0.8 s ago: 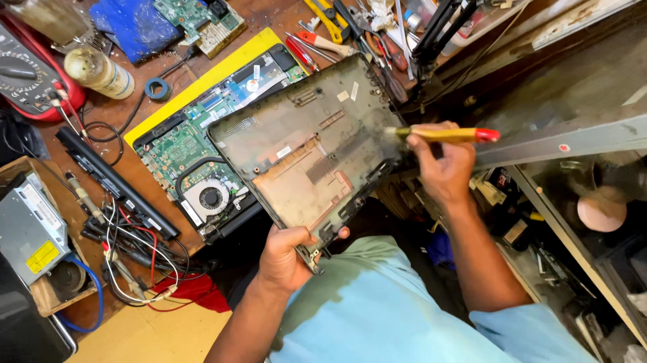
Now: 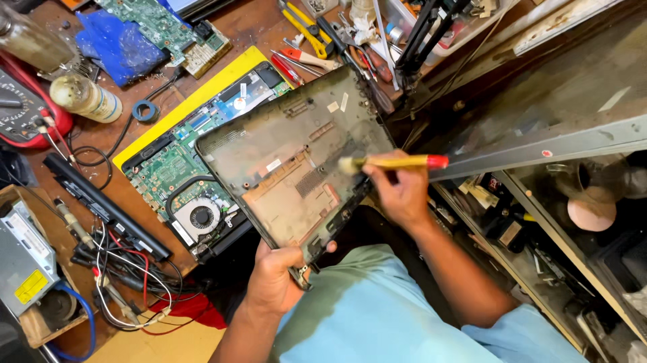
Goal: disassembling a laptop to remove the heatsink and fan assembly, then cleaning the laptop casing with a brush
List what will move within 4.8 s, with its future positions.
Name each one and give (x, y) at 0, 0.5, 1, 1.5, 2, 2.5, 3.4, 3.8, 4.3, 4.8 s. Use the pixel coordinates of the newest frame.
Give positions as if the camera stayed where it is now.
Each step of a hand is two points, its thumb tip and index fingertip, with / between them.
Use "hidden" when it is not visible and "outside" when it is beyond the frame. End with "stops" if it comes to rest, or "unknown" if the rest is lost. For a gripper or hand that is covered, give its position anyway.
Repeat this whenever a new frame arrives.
laptop bottom cover: (296, 169) (295, 165) (295, 167) (281, 165) (287, 160) (303, 167) (280, 167) (256, 125) (291, 97) (274, 98)
yellow paintbrush with red tip: (394, 162) (448, 143) (415, 136) (401, 120) (405, 126) (404, 137) (422, 157) (427, 156) (405, 186) (425, 150)
left hand: (307, 259)/(319, 208) (309, 258)/(326, 213) (307, 257)/(314, 195) (292, 257)/(298, 203) (306, 253)/(315, 206) (318, 254)/(326, 213) (330, 229)/(317, 196) (342, 190)/(327, 168) (341, 184)/(344, 162) (332, 184)/(330, 161)
right hand: (367, 168)/(367, 162) (419, 140)/(415, 133) (381, 130)/(385, 119) (385, 121)/(385, 120) (383, 124)/(383, 116) (390, 149)/(407, 167) (402, 148)/(403, 152) (409, 151)/(404, 151) (375, 208)/(373, 202) (388, 150)/(392, 146)

